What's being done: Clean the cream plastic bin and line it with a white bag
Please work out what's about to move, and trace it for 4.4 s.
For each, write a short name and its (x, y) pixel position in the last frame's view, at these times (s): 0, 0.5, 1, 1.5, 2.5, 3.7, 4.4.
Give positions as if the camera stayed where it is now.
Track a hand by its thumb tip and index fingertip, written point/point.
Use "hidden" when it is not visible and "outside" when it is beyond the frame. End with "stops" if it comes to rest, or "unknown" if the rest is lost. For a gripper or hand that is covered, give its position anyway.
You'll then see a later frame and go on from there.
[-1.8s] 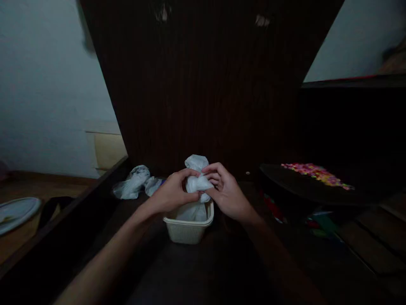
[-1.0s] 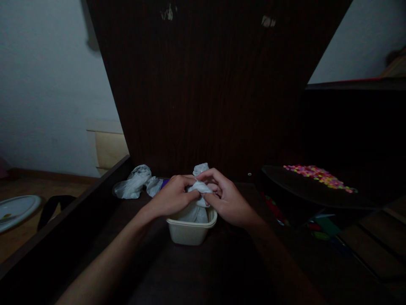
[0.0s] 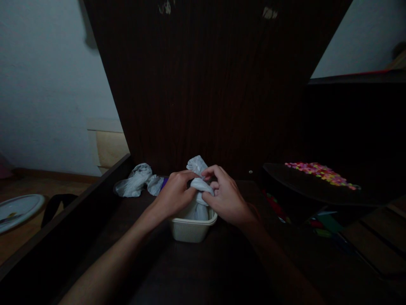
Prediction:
left hand: (195, 185)/(206, 186) (194, 190)/(200, 189) (193, 183)/(197, 187) (196, 186)/(198, 167) (200, 191)/(201, 173) (196, 182)/(199, 182) (200, 182)/(202, 177)
right hand: (207, 194)/(201, 179) (203, 191)/(196, 181) (206, 193)/(201, 177) (204, 189)/(200, 166) (200, 186)/(202, 173) (205, 181)/(205, 175) (203, 193)/(202, 178)

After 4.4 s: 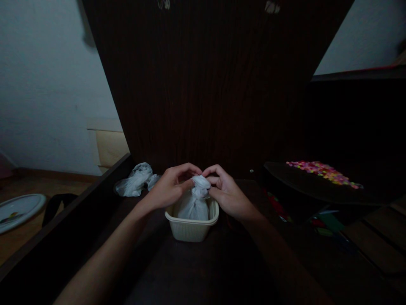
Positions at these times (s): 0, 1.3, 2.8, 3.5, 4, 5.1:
knotted white plastic bag: (197, 199) (197, 198) (198, 196) (199, 197) (204, 198) (204, 189)
left hand: (201, 181)/(203, 176) (204, 182)/(202, 185) (196, 177)/(195, 169) (199, 183)/(207, 180) (205, 197)/(210, 199) (206, 194)/(207, 186)
right hand: (204, 192)/(203, 177) (210, 180)/(211, 179) (206, 180)/(210, 182) (203, 179)/(204, 182) (206, 176)/(210, 179) (220, 178)/(214, 174)

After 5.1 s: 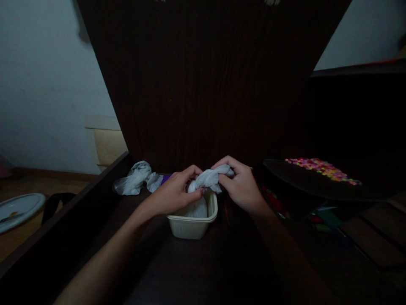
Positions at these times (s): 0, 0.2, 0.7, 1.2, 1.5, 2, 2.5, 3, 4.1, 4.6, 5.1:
knotted white plastic bag: (203, 186) (204, 185) (201, 184) (203, 180) (203, 180) (199, 176) (202, 178) (200, 172) (203, 175) (200, 178) (203, 179)
left hand: (204, 191)/(206, 184) (203, 194)/(206, 186) (202, 176)/(204, 177) (206, 185)/(211, 179) (205, 187)/(209, 178) (203, 174)/(204, 180) (206, 185)/(206, 186) (196, 171)/(199, 173) (205, 180)/(203, 156) (208, 174)/(210, 174) (204, 186)/(207, 187)
right hand: (219, 176)/(213, 172) (225, 167)/(223, 166) (206, 181)/(211, 184) (209, 171)/(210, 174) (211, 166)/(216, 168) (200, 181)/(202, 179) (214, 163)/(215, 164) (198, 180)/(209, 207) (206, 141)/(208, 149) (210, 135)/(216, 148) (207, 139)/(229, 148)

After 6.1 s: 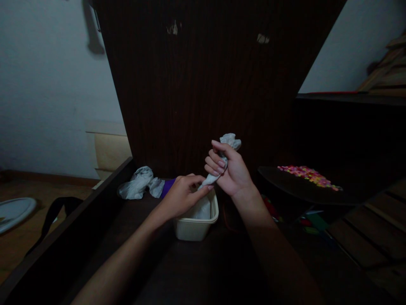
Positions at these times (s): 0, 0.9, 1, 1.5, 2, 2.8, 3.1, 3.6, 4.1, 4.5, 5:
knotted white plastic bag: (209, 182) hidden hidden (218, 185) hidden hidden (212, 172) (209, 152) (197, 169) (196, 178) (178, 177)
left hand: (212, 187)/(211, 189) (208, 177)/(204, 178) (208, 176)/(203, 174) (206, 158)/(199, 153) (203, 153)/(200, 149) (205, 179)/(203, 185) (202, 150)/(200, 160) (192, 143)/(194, 146) (196, 171)/(195, 169) (178, 184)/(178, 177) unknown
right hand: (210, 141)/(225, 158) (248, 149)/(250, 146) (238, 156)/(240, 157) (218, 183)/(216, 192) (210, 167)/(209, 172) (268, 134)/(256, 144) (263, 126)/(264, 125) (225, 147)/(228, 145) (216, 167)/(220, 166) (224, 173)/(226, 171) (203, 195)/(202, 185)

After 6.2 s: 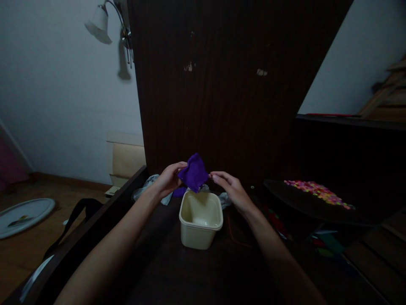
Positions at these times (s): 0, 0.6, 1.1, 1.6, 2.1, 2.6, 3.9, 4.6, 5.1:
purple cloth: (194, 173) (215, 192) (210, 204) (200, 215) (206, 203) (207, 196) (207, 204) (209, 202) (208, 199)
left hand: (188, 166)/(187, 169) (208, 188)/(202, 181) (172, 218)/(172, 211) (180, 205)/(183, 202) (209, 226)/(206, 207) (200, 214)/(205, 195) (197, 191)/(197, 197) (205, 197)/(203, 196) (206, 203)/(209, 186)
right hand: (213, 176)/(210, 175) (216, 182)/(215, 180) (211, 196)/(211, 193) (201, 207)/(200, 201) (208, 194)/(206, 203) (212, 192)/(210, 204) (214, 193)/(213, 205) stops

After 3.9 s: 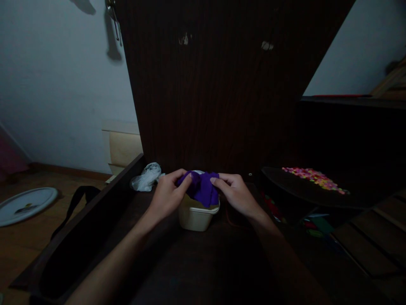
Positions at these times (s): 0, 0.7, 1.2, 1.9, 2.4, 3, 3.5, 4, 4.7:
purple cloth: (203, 188) (205, 187) (205, 183) (202, 180) (209, 183) (213, 177) (215, 187) (214, 188) (214, 178)
left hand: (193, 176)/(194, 182) (202, 181)/(200, 181) (202, 187)/(206, 171) (182, 176)/(185, 171) (199, 178)/(200, 180) (198, 179)/(198, 169) (211, 181)/(205, 183) (212, 162)/(210, 167) (212, 166)/(208, 162)
right hand: (210, 178)/(210, 190) (207, 175)/(211, 188) (208, 177)/(210, 188) (225, 168)/(222, 171) (226, 161)/(223, 165) (223, 154)/(231, 163) (212, 160)/(218, 166) (212, 166)/(216, 165) (215, 150)/(222, 152)

